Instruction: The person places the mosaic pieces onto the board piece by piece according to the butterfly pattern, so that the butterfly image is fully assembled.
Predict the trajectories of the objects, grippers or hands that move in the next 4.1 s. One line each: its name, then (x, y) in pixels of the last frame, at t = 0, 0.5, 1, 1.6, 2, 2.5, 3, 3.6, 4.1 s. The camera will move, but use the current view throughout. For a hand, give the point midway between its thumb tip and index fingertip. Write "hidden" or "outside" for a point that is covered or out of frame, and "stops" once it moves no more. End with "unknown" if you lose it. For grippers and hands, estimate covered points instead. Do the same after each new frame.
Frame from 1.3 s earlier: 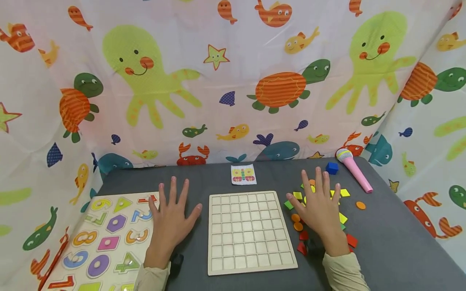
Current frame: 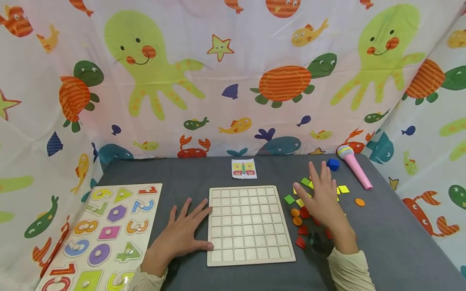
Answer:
yellow quarter-circle tile: hidden hidden (318, 183) (318, 183) (318, 183) (317, 185) (318, 186) (297, 179) (265, 181)
right hand: (303, 173) (317, 162) (319, 159) (318, 178) (317, 184) (317, 184) (317, 184) (295, 176) (267, 180)

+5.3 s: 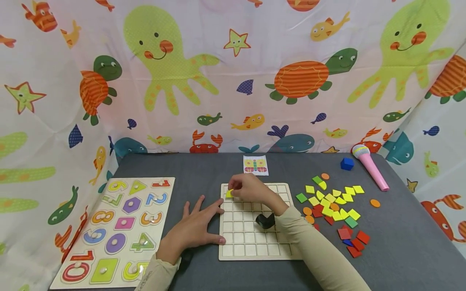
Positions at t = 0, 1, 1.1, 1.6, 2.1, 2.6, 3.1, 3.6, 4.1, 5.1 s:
yellow square tile: (310, 189) (310, 189) (310, 189) (310, 189) (310, 189) (310, 189) (310, 189) (308, 186) (290, 182) (250, 190)
right hand: (233, 191) (231, 195) (232, 193) (253, 184) (286, 178) (307, 183) (311, 190) (308, 184) (291, 180) (253, 187)

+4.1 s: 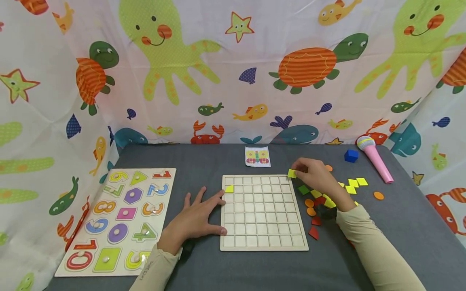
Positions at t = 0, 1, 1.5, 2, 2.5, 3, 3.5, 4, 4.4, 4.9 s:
yellow square tile: (292, 174) (252, 182) (241, 186) (238, 189) stops
yellow quarter-circle tile: (326, 177) (326, 177) (326, 177) (326, 177) (326, 177) (326, 177) (326, 177) (326, 177) (325, 176) (316, 174)
right hand: (294, 172) (255, 179) (244, 183) (240, 186) (242, 185) (268, 173) (305, 170) (324, 173) (326, 177) (316, 173)

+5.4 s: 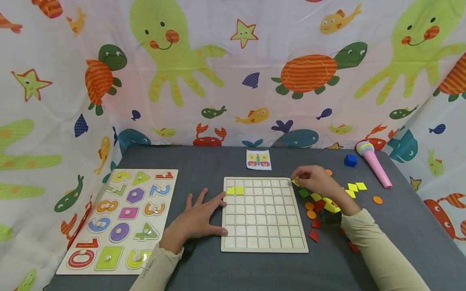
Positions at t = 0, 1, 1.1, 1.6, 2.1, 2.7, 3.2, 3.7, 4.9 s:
yellow quarter-circle tile: (296, 181) (265, 185) (264, 185) (255, 188) (245, 184) (245, 186) (248, 191) stops
right hand: (294, 180) (266, 186) (264, 186) (256, 188) (249, 184) (249, 187) (253, 190) (253, 191) (294, 174)

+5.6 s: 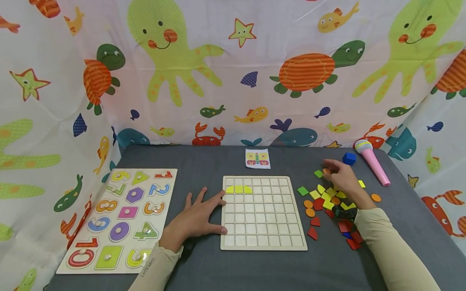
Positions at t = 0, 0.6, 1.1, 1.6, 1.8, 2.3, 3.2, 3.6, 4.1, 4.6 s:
orange round tile: (326, 171) (326, 173) (299, 173) (276, 177) (269, 182) (259, 189) stops
right hand: (324, 167) (325, 172) (302, 172) (280, 178) (273, 181) (263, 187) (256, 189) (258, 190) (261, 189) (288, 181)

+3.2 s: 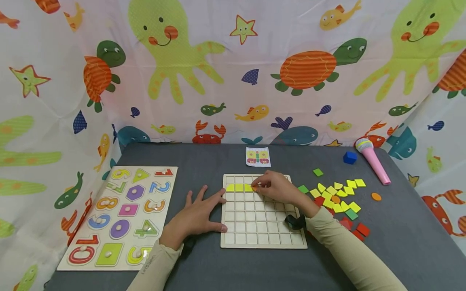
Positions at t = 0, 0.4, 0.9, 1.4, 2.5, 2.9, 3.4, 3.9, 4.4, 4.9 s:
yellow quarter-circle tile: (321, 188) (321, 188) (321, 188) hidden (319, 184) (314, 184) (299, 180) (290, 175) (284, 179) (273, 184)
right hand: (256, 188) (259, 188) (262, 188) (288, 180) (315, 184) (310, 183) (299, 180) (292, 177) (285, 180) (274, 184)

